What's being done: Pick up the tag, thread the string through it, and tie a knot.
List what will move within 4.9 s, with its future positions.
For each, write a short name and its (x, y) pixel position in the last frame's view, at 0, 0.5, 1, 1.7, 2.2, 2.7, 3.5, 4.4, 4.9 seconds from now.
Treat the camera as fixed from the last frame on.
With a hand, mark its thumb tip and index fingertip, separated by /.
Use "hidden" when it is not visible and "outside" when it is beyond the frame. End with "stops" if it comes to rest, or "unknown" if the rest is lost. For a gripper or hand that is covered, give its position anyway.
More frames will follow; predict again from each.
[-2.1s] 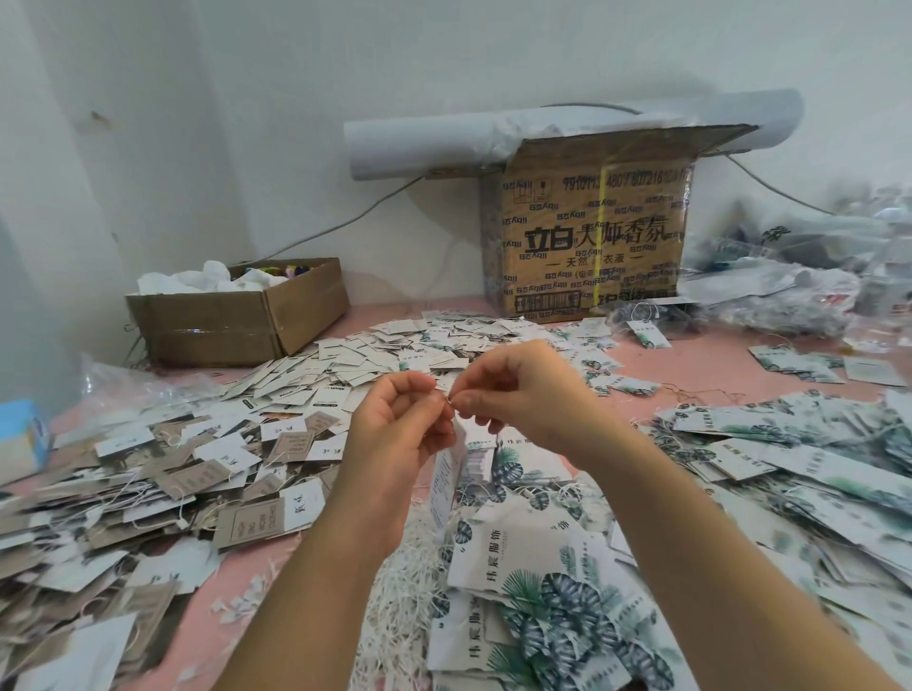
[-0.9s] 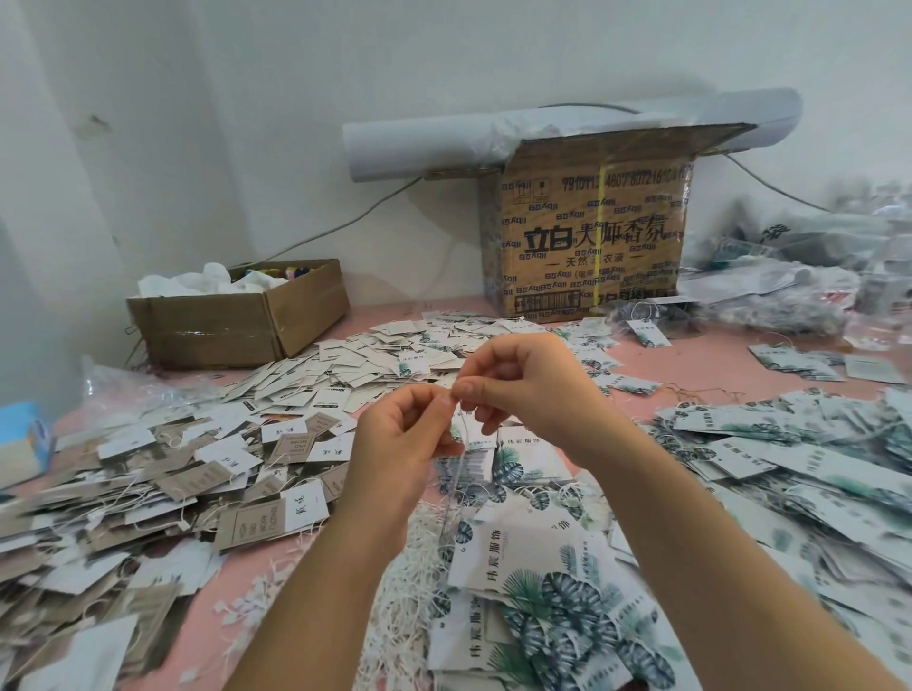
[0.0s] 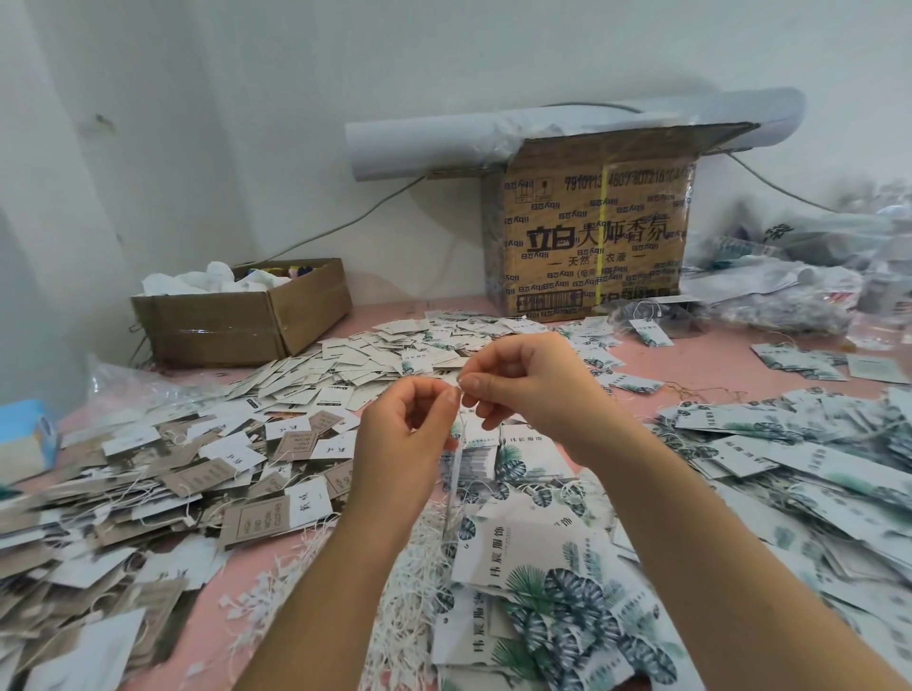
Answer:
white leaf-print tag pair: (455, 487) (456, 487) (451, 483) (458, 485) (453, 478) (474, 461) (458, 424) (579, 530) (577, 545)
white tag string: (462, 410) (463, 414) (458, 414) (450, 411) (446, 399) (472, 388) (478, 383) (549, 504) (570, 491)
left hand: (455, 385)/(461, 395) (454, 387)/(463, 396) (458, 391)/(463, 397) (448, 391)/(443, 392) (446, 384)/(441, 389) (497, 416)/(463, 391) (444, 400)/(427, 366) (443, 477)/(450, 470) (451, 512)/(451, 517)
right hand: (459, 386)/(457, 388) (463, 390)/(453, 392) (459, 398)/(460, 400) (447, 392)/(443, 394) (441, 389)/(439, 390) (472, 360)/(472, 358) (498, 383)/(473, 383) (551, 504)/(542, 495) (531, 479)/(545, 483)

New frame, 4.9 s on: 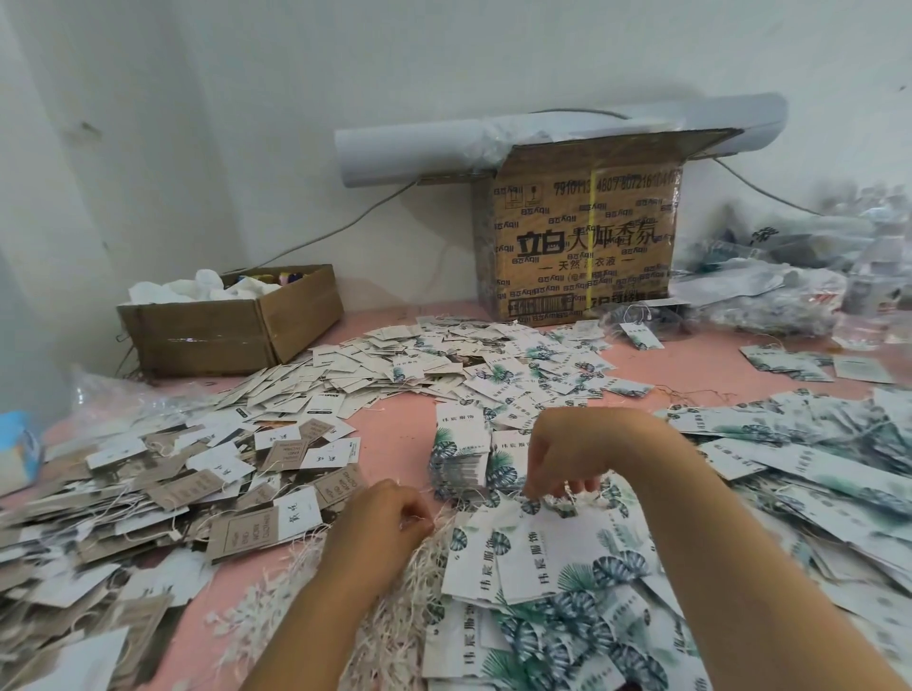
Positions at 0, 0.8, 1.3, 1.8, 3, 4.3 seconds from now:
white tag string: (559, 499) (529, 534) (529, 534) (529, 534) hidden hidden
white leaf-print card tag: (460, 432) (460, 432) (460, 432) (460, 432) (460, 432) (422, 433)
white tag string: (430, 524) (439, 449) (432, 428) (475, 384) (489, 451) (458, 453)
left hand: (442, 521)/(441, 525) (452, 429)/(463, 429) (437, 411)/(449, 403) (434, 421)/(443, 431) (456, 494)/(443, 439) (387, 412)/(418, 410)
right hand: (521, 486)/(535, 489) (444, 441)/(439, 442) (426, 437)/(427, 440) (488, 370)/(494, 393) (482, 450)/(464, 427) (435, 439)/(420, 428)

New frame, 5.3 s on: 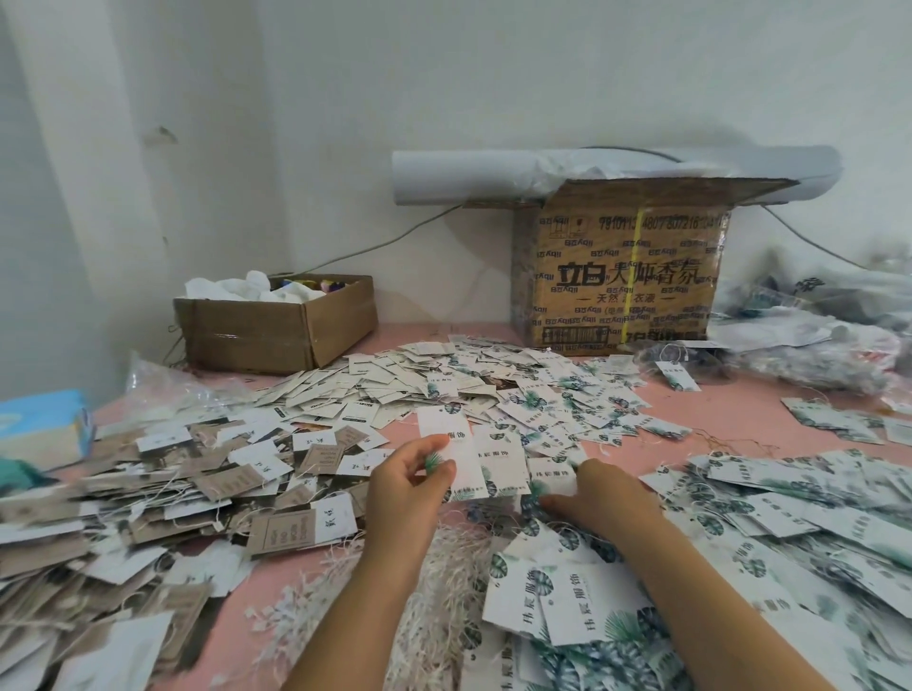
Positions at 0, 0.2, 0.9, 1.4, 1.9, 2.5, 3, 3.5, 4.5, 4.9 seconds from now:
white leaf-print card tag: (452, 453) (457, 456) (458, 461) (458, 463) (460, 469) (462, 469) (462, 469) (461, 471) (464, 469) (477, 488)
translucent leaf-print tag: (553, 477) (551, 468) (551, 473) (557, 462) (556, 480) (558, 483) (556, 483) (557, 477) (489, 462) (483, 477)
left hand: (454, 459)/(451, 431) (459, 464)/(457, 434) (461, 471)/(462, 441) (461, 474)/(463, 445) (463, 479)/(466, 451) (465, 482)/(468, 454) (465, 482)/(468, 454) (465, 481)/(468, 455) (470, 442)/(472, 460) (472, 452)/(476, 452)
right hand: (533, 494)/(580, 495) (543, 490)/(579, 488) (545, 481)/(577, 503) (551, 483)/(580, 497) (555, 488)/(575, 469) (538, 506)/(597, 504) (544, 514)/(593, 501) (555, 500)/(593, 500) (475, 489)/(494, 467) (491, 469)/(506, 478)

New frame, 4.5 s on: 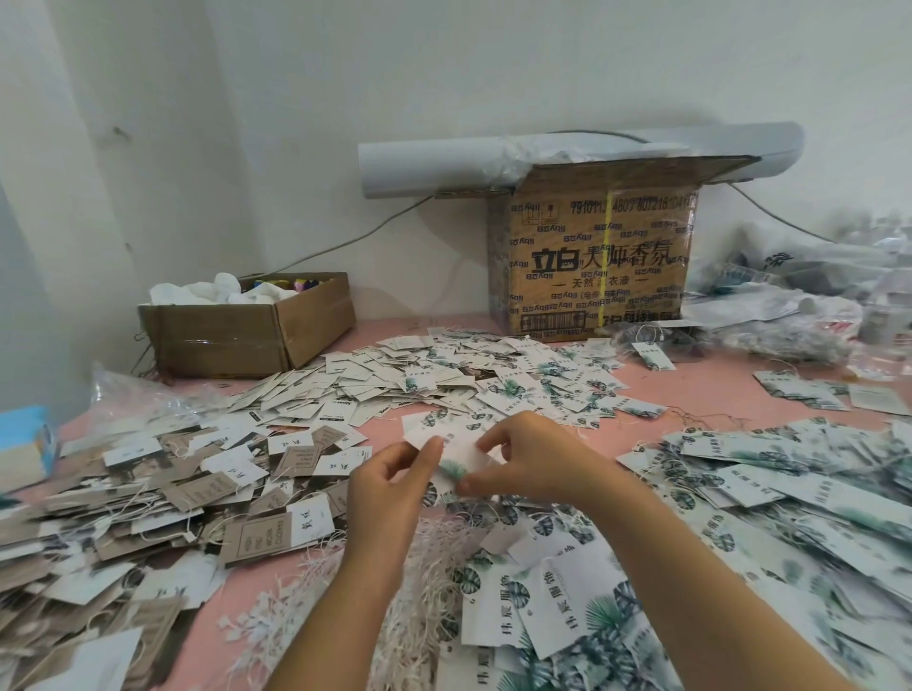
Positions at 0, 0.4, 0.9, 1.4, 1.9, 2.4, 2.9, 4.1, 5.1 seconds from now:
white leaf-print card tag: (435, 462) (449, 480) (463, 454) (464, 465) (454, 475) (463, 477) (465, 470) (475, 465) (430, 493)
translucent leaf-print tag: (462, 453) (455, 469) (464, 443) (467, 455) (456, 468) (464, 467) (466, 463) (479, 457) (434, 491)
white tag string: hidden hidden hidden hidden (475, 423) (481, 410) (473, 400) (445, 411) (421, 426)
left hand: (440, 435)/(443, 452) (444, 445)/(447, 444) (458, 450)/(443, 425) (461, 456)/(427, 406) (432, 436)/(433, 435) (448, 430)/(442, 418) (450, 421)/(449, 400) (445, 412)/(453, 413) (412, 413)/(413, 400)
right hand: (448, 481)/(468, 458) (463, 460)/(478, 468) (479, 430)/(489, 448) (477, 440)/(491, 461) (486, 437)/(471, 430) (482, 398)/(488, 406) (475, 387)/(470, 391) (445, 411)/(445, 414) (538, 392)/(524, 382)

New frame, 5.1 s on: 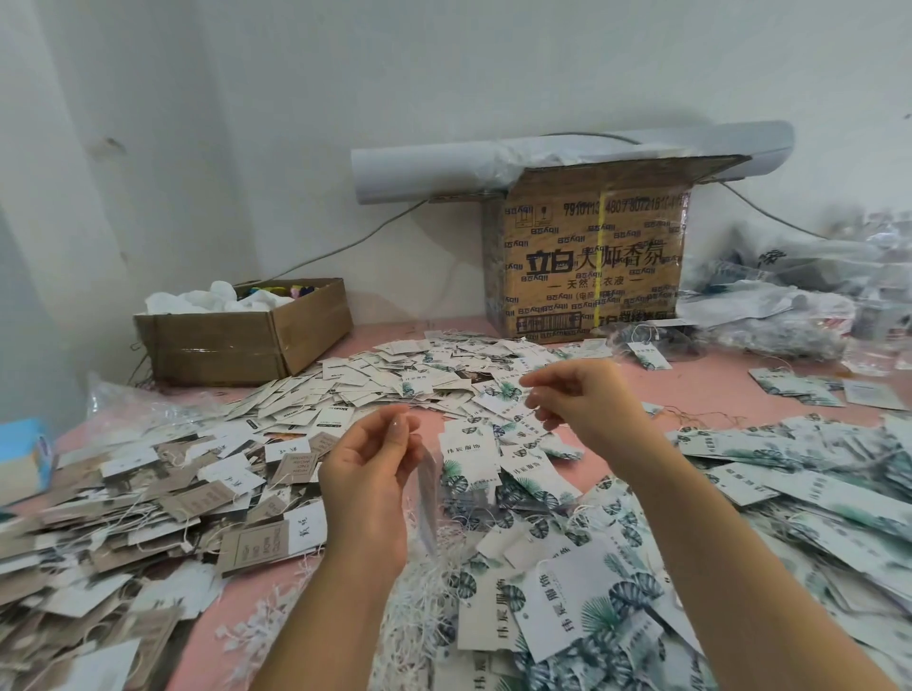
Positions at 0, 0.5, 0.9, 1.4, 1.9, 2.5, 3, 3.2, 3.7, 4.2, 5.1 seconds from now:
white leaf-print card tag: (425, 499) (451, 504) (453, 507) (458, 511) (458, 512) (451, 510) (454, 512) (468, 463) (460, 495) (451, 512) (565, 587)
translucent leaf-print tag: (429, 496) (455, 501) (455, 504) (460, 509) (460, 509) (453, 507) (455, 509) (483, 456) (488, 462) (478, 467) (576, 576)
white tag string: (415, 432) (460, 438) (459, 439) (467, 443) (467, 445) (463, 438) (464, 431) (471, 412) (486, 396) (467, 408) (543, 527)
left hand: (405, 419)/(407, 406) (455, 424)/(451, 419) (456, 432)/(449, 426) (457, 439)/(450, 422) (462, 438)/(451, 434) (468, 437)/(449, 429) (479, 434)/(462, 424) (487, 464)/(468, 438) (459, 433)/(452, 414) (429, 422)/(434, 420) (462, 537)/(461, 543)
right hand: (531, 395)/(518, 386) (452, 427)/(453, 429) (453, 426)/(454, 431) (454, 439)/(463, 437) (462, 437)/(460, 440) (456, 427)/(456, 429) (461, 400)/(462, 411) (480, 375)/(477, 383) (494, 402)/(491, 400) (471, 450)/(467, 445) (520, 491)/(543, 513)

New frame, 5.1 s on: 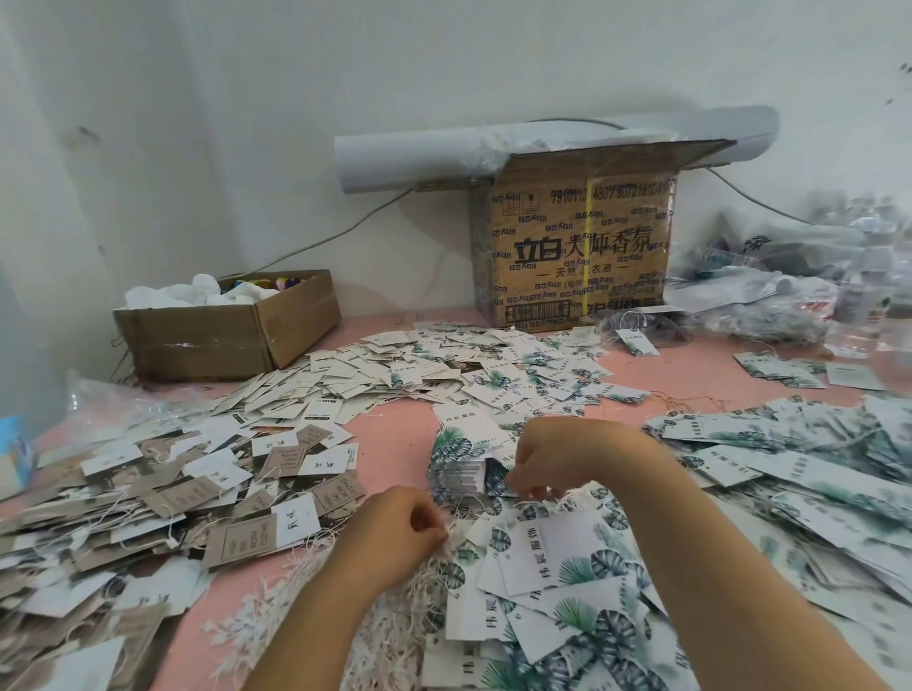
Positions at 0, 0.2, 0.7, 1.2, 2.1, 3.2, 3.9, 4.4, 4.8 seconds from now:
white tag string: (529, 513) (536, 531) (536, 531) (536, 531) hidden hidden hidden hidden hidden
white tag string: hidden (435, 506) (448, 464) (444, 457) (531, 369) (493, 447) hidden hidden hidden
left hand: (451, 525)/(450, 532) (438, 494)/(442, 505) (443, 451)/(453, 462) (447, 431)/(457, 441) (445, 461)/(460, 484) (451, 480)/(428, 432) (453, 484)/(432, 436) stops
right hand: (508, 478)/(531, 499) (506, 471)/(525, 496) (441, 467)/(432, 458) (439, 445)/(439, 452) (545, 329)/(536, 337) (493, 444)/(488, 429) (464, 463)/(459, 441) (474, 462)/(455, 438) (467, 449)/(455, 447)

